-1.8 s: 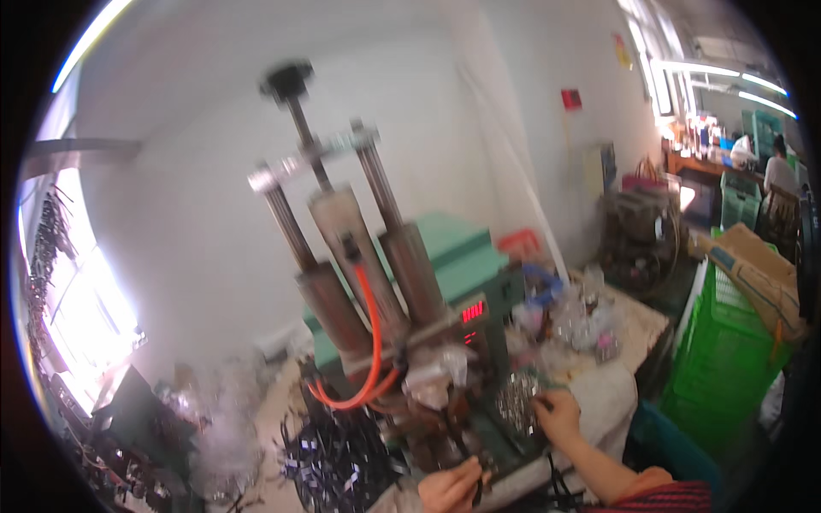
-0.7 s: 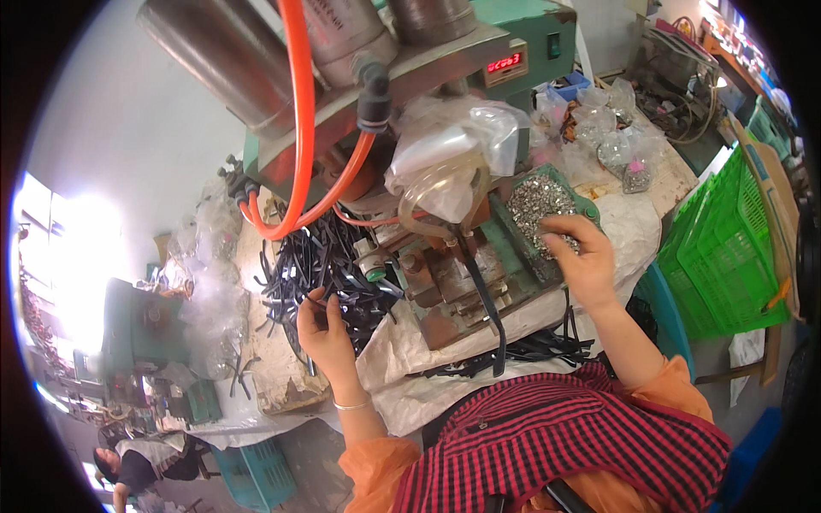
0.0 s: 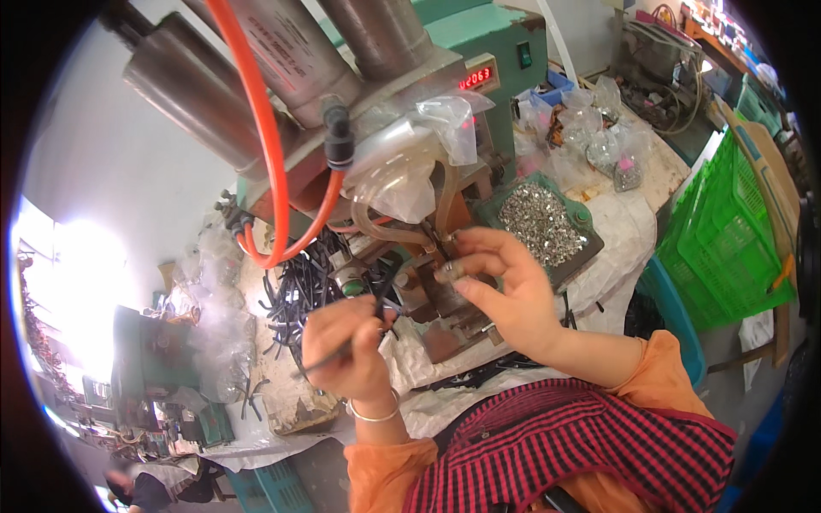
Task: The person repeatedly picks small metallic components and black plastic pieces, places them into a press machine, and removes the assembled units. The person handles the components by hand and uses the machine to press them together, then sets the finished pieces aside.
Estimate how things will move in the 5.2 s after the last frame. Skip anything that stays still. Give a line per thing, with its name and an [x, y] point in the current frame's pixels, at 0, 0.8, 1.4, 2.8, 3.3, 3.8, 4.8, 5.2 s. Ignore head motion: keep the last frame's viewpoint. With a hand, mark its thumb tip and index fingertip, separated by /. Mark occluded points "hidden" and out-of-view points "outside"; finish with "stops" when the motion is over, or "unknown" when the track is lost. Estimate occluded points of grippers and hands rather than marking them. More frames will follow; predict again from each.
black plastic strip: [359, 331] [362, 341] [367, 344] [473, 303] [481, 311] [481, 311] hidden hidden
black plastic strip: hidden hidden hidden hidden hidden hidden [335, 379] [460, 295]
left hand: [365, 316]/[363, 313] [387, 309]/[385, 315] [378, 320]/[380, 322] [495, 314]/[490, 311] unknown
right hand: [458, 277]/[463, 229] [540, 221]/[545, 217] [487, 250]/[490, 245] [546, 220]/[549, 216] [552, 216]/[551, 209] [562, 227]/[559, 217] [484, 267]/[486, 233] [544, 237]/[548, 230]

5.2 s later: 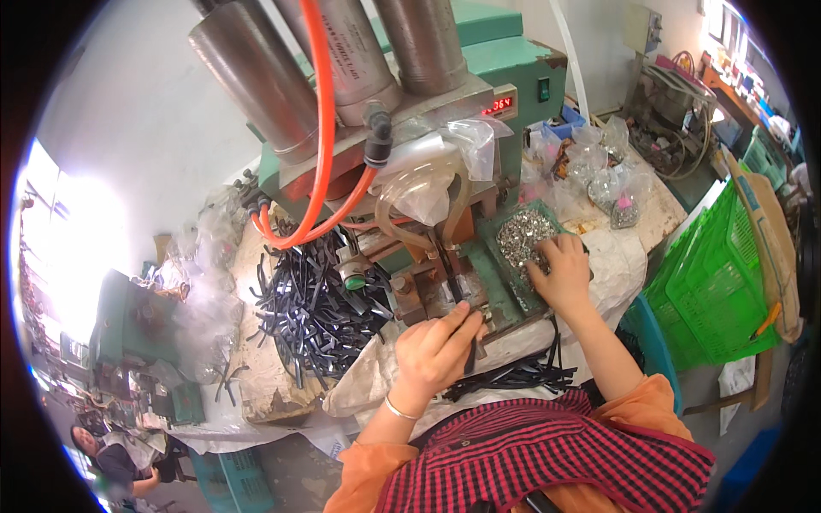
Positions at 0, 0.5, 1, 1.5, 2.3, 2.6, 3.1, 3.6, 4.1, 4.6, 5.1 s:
black plastic strip: [459, 300] [464, 308] [480, 325] [480, 325] [480, 325] hidden hidden hidden hidden hidden hidden
black plastic strip: hidden hidden hidden hidden hidden [446, 323] [478, 303] [495, 310] stops
left hand: [477, 330]/[479, 319] [478, 343]/[485, 331] [336, 298]/[330, 289] [342, 304]/[339, 290] [319, 317]/[334, 313] [469, 386]/[447, 385] [493, 356]/[478, 362] [511, 348]/[503, 343] [309, 314]/[295, 314] [303, 330]/[299, 339] [326, 322]/[326, 312]
right hand: [540, 260]/[545, 255] [547, 239]/[549, 239] [539, 250]/[543, 240] [591, 249]/[587, 241] [466, 271]/[470, 238] [498, 298]/[488, 257] [548, 257]/[554, 249] [510, 253]/[508, 241] [521, 231]/[520, 222] [564, 257]/[557, 249] [475, 265]/[470, 231]

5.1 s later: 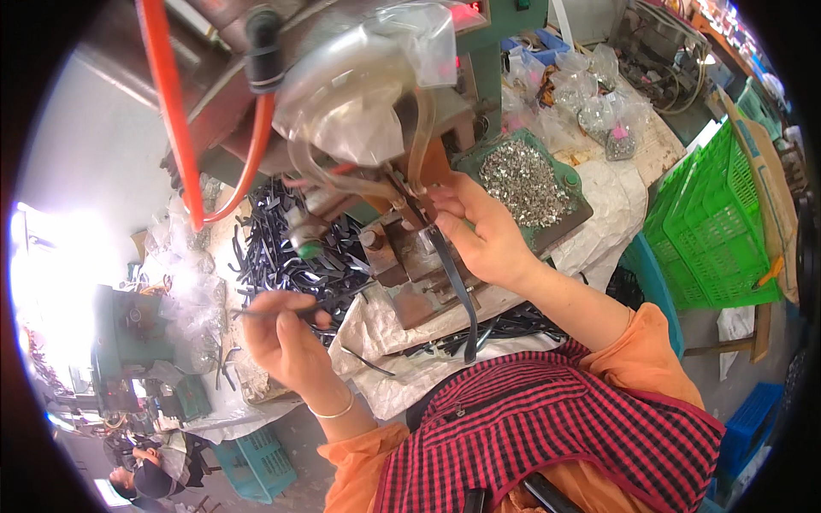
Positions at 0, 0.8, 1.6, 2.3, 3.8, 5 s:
black plastic strip: [298, 312] [451, 279] [476, 279] [476, 279] hidden hidden
black plastic strip: [367, 362] hidden hidden [412, 369] [457, 266] [473, 269]
left hand: [287, 303]/[285, 293] [473, 301]/[469, 294] [282, 369]/[276, 361] [399, 380]/[397, 377] [476, 284]/[471, 280] [285, 318]/[284, 309]
right hand: [441, 219]/[432, 181] [540, 180]/[542, 174] [535, 180]/[538, 173] [565, 197]/[561, 189] [544, 175]/[548, 169] [561, 183]/[556, 175]

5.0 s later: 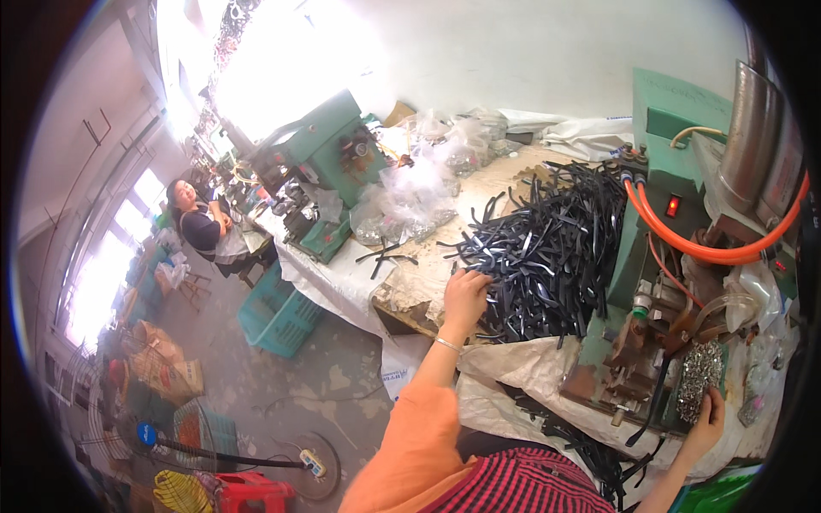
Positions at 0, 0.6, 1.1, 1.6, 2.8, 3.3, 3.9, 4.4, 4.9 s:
black plastic strip: hidden [565, 291] [656, 334] [656, 381] [652, 390] [656, 388] [660, 381] [652, 400] [652, 400]
left hand: [483, 287]/[490, 281] [571, 292]/[578, 293] [665, 341]/[663, 332] [652, 415]/[658, 404] [643, 412]/[652, 405] [644, 416]/[656, 404] [647, 417]/[660, 402] [532, 294]/[516, 287] [556, 269]/[555, 275]
right hand: [709, 401]/[711, 393] [681, 357]/[699, 340] [682, 367]/[704, 336] [699, 413]/[713, 403] [712, 374]/[715, 370] [711, 380]/[714, 374] [710, 378]/[712, 372] [710, 362]/[714, 352] [681, 374]/[689, 362]

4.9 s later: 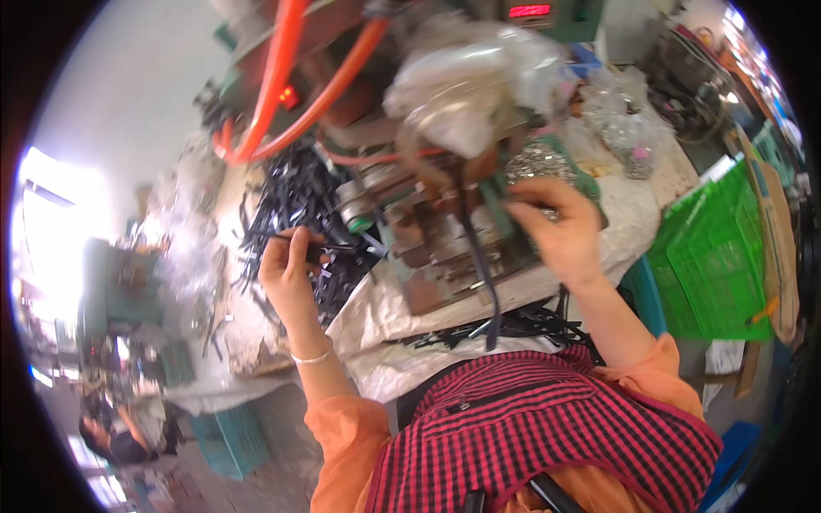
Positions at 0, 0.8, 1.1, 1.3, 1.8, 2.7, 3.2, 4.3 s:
black plastic strip: [316, 245] [345, 261] [484, 266] [482, 265] [486, 265] [486, 265] [486, 265] hidden
black plastic strip: hidden hidden hidden hidden hidden hidden [282, 267] [477, 248]
left hand: [301, 229]/[309, 233] [355, 243]/[349, 240] [498, 277]/[498, 271] [498, 274]/[497, 271] [462, 306]/[464, 291] [308, 288]/[313, 276] [292, 262]/[291, 258] [487, 287]/[495, 278]
right hand: [515, 208]/[514, 190] [485, 229]/[480, 188] [549, 204]/[554, 194] [548, 191]/[553, 186] [549, 190]/[556, 173] [573, 192]/[568, 184] [467, 208]/[465, 172] [519, 179]/[517, 170]

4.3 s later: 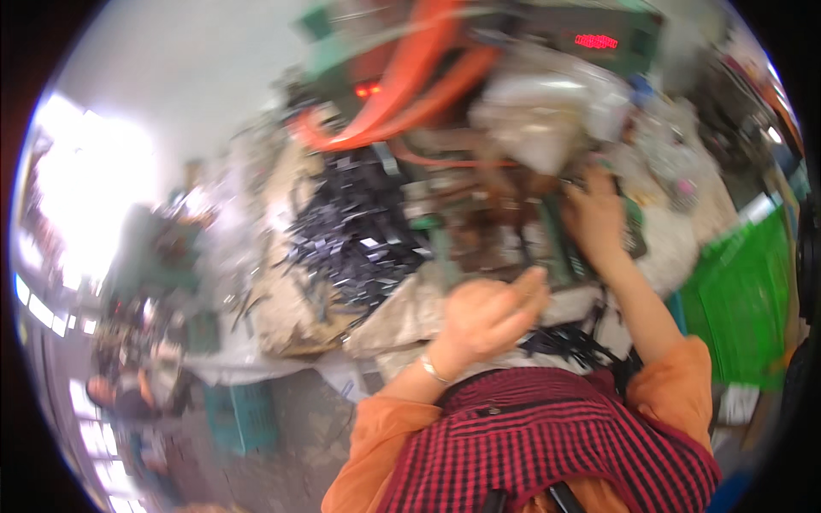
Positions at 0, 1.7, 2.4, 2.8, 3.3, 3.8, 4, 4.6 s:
black plastic strip: [529, 263] [530, 307] hidden hidden hidden hidden hidden hidden
black plastic strip: hidden [408, 227] [517, 257] [533, 268] [536, 267] [535, 277] stops
left hand: [532, 302]/[542, 294] [409, 221]/[408, 217] [533, 290]/[531, 280] [546, 312]/[547, 302] [555, 310]/[550, 297] [308, 271]/[304, 265] [324, 275]/[317, 276] [366, 244]/[367, 255]
right hand: [573, 201]/[572, 191] [528, 225]/[532, 191] [604, 226]/[608, 207] [610, 212]/[612, 205] [646, 213]/[647, 211] [616, 208]/[616, 198] [602, 209]/[600, 198] [533, 217]/[542, 194]

